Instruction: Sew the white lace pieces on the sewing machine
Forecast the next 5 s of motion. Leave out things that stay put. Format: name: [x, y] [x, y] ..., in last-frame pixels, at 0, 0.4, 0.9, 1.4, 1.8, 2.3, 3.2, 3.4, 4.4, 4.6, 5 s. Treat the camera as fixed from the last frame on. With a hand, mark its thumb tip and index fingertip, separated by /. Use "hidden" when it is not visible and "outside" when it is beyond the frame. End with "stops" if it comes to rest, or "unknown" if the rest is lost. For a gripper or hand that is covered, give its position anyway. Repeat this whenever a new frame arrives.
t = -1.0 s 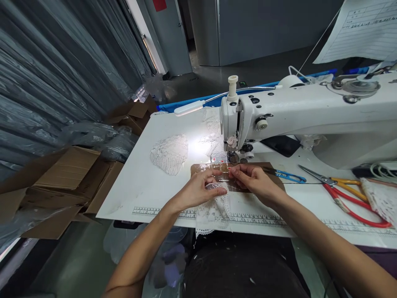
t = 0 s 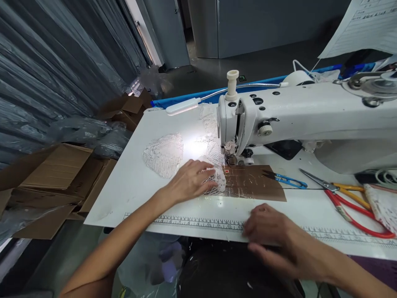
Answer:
white lace piece: [210, 175] [206, 178] [212, 177] [211, 172] [213, 171] [212, 170] [214, 168] [213, 168] [215, 175] stops
left hand: [217, 186]/[216, 174] [217, 160]/[218, 159] [216, 183]/[218, 180] [219, 182]/[219, 184] [220, 184]/[221, 182] [218, 183]/[220, 185] [221, 183]/[225, 181] [223, 184]/[226, 182] [220, 182]/[219, 174] [223, 187]/[224, 174] [222, 186]/[224, 174]
right hand: [251, 250]/[244, 248] [225, 206]/[216, 190] [241, 179]/[231, 173] [236, 197]/[223, 191] [240, 193]/[225, 189] [234, 181]/[224, 174] [241, 191]/[226, 187] [240, 191]/[226, 189] [240, 187]/[226, 184] stops

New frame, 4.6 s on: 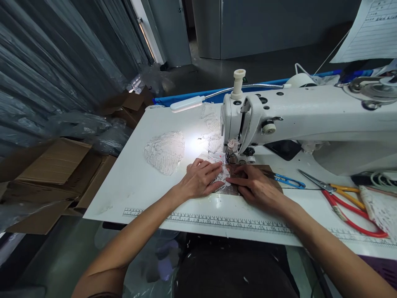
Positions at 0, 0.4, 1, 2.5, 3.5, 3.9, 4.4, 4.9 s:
white lace piece: [216, 173] [216, 173] [217, 170] [215, 165] [213, 162] [214, 161] [211, 154] [214, 156]
left hand: [223, 184]/[224, 172] [222, 184]/[224, 172] [224, 179]/[225, 170] [223, 171]/[227, 164] [223, 171]/[225, 171] [223, 171]/[226, 168] [225, 166]/[226, 161] [220, 170]/[222, 169]
right hand: [239, 186]/[227, 182] [239, 185]/[227, 182] [239, 185]/[227, 182] [237, 181]/[225, 175] [239, 183]/[225, 175] [237, 181]/[225, 172] [233, 174]/[225, 165] [243, 172]/[237, 167]

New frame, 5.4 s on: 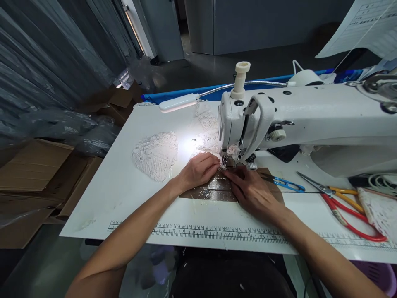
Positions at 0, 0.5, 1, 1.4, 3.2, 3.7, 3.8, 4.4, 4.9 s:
white lace piece: [209, 154] [210, 156] [208, 158] [210, 161] [196, 153] [187, 163] [186, 166] [182, 180] [179, 187]
blue thread snips: [285, 183] [285, 183] [285, 183] [285, 183] [285, 183] [276, 183] [265, 182] [215, 171] [210, 181]
left hand: [219, 167]/[220, 168] [221, 174]/[221, 174] [225, 177]/[217, 167] [227, 181]/[217, 168] [211, 169]/[205, 162] [200, 178]/[197, 183] [201, 184]/[198, 188] [203, 189]/[204, 191] [200, 204]/[203, 202]
right hand: [234, 185]/[223, 173] [242, 181]/[231, 172] [245, 177]/[236, 174] [243, 179]/[235, 174] [305, 187]/[306, 168] [272, 191]/[272, 186] [262, 190]/[263, 189] [214, 172]/[223, 185] [205, 182]/[221, 192]

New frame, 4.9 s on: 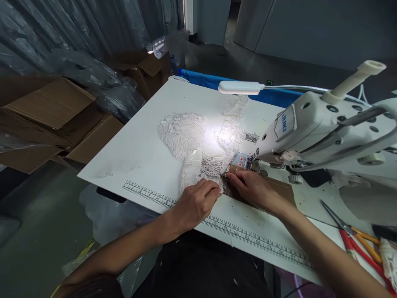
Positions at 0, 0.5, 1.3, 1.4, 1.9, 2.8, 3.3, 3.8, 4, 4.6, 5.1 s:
white lace piece: [200, 171] [199, 174] [204, 182] [198, 181] [218, 201] [215, 198] [229, 193] [229, 186] stops
blue thread snips: [228, 176] [241, 185] [275, 188] stops
left hand: [218, 194]/[220, 193] [218, 195]/[220, 194] [233, 206]/[238, 192] [234, 204]/[233, 198] [224, 216]/[212, 219] [230, 187]/[237, 179] [239, 181]/[231, 180] [236, 176]/[230, 172] [233, 177]/[229, 173] [236, 176]/[228, 179] [233, 169]/[226, 172]
right hand: [228, 175]/[240, 190] [240, 185]/[248, 197] [240, 203]/[236, 206] [240, 202]/[239, 207] [238, 211]/[239, 217] [240, 198]/[239, 179] [243, 186]/[241, 191] [241, 178]/[239, 182] [240, 180]/[238, 180] [245, 177]/[243, 187] [239, 185]/[235, 180]

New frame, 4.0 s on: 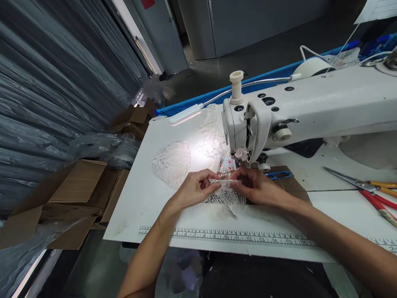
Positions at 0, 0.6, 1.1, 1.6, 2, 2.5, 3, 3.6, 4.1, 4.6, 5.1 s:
white lace piece: [226, 195] [229, 198] [226, 197] [229, 200] [230, 202] [226, 206] [222, 216] [222, 222] outside [166, 199] [166, 199]
white lace piece: [210, 151] [210, 151] [210, 151] [210, 151] [210, 151] [210, 151] [210, 151] [210, 151] [210, 151] [209, 157] [218, 191]
left hand: [222, 186]/[220, 182] [222, 184]/[221, 188] [217, 179]/[216, 183] [223, 192]/[225, 184] [227, 192]/[220, 193] [229, 190]/[228, 186] [231, 196]/[232, 195] [233, 203]/[228, 209] [210, 265]/[207, 272] [215, 175]/[208, 175] [242, 220]/[226, 213]
right hand: [230, 186]/[232, 185] [231, 181]/[235, 191] [228, 192]/[226, 187] [231, 192]/[230, 189] [231, 186]/[227, 188] [232, 187]/[231, 187] [232, 185]/[235, 189] [230, 191]/[234, 195] [255, 286]/[268, 290] [249, 219]/[255, 227] [229, 189]/[232, 190]

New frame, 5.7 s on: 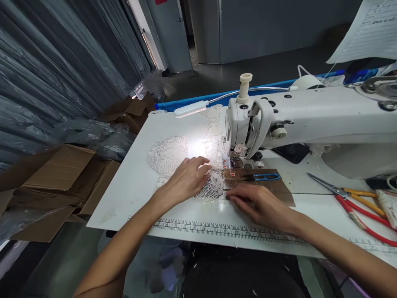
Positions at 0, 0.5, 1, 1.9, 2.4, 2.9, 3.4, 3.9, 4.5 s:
white lace piece: [209, 182] [207, 179] [208, 179] [209, 181] [209, 182] [208, 178] [214, 174] [217, 162] [214, 154]
left hand: [210, 176]/[215, 171] [228, 162]/[225, 161] [232, 160]/[225, 165] [229, 166]/[227, 165] [227, 166]/[226, 171] [221, 150]/[221, 150] [223, 184]/[225, 173] [229, 168]/[226, 166] [226, 165]/[227, 164]
right hand: [233, 202]/[225, 201] [252, 176]/[245, 174] [250, 175]/[243, 173] [250, 177]/[243, 175] [250, 178]/[243, 175] [247, 184]/[238, 178] [236, 192]/[225, 185] [242, 179]/[234, 171] [242, 181]/[232, 169]

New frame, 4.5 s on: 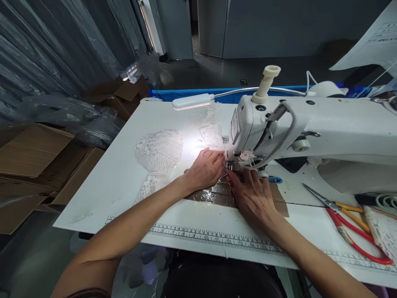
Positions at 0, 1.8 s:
left hand: [223, 168]/[224, 167] [159, 177]/[152, 180]

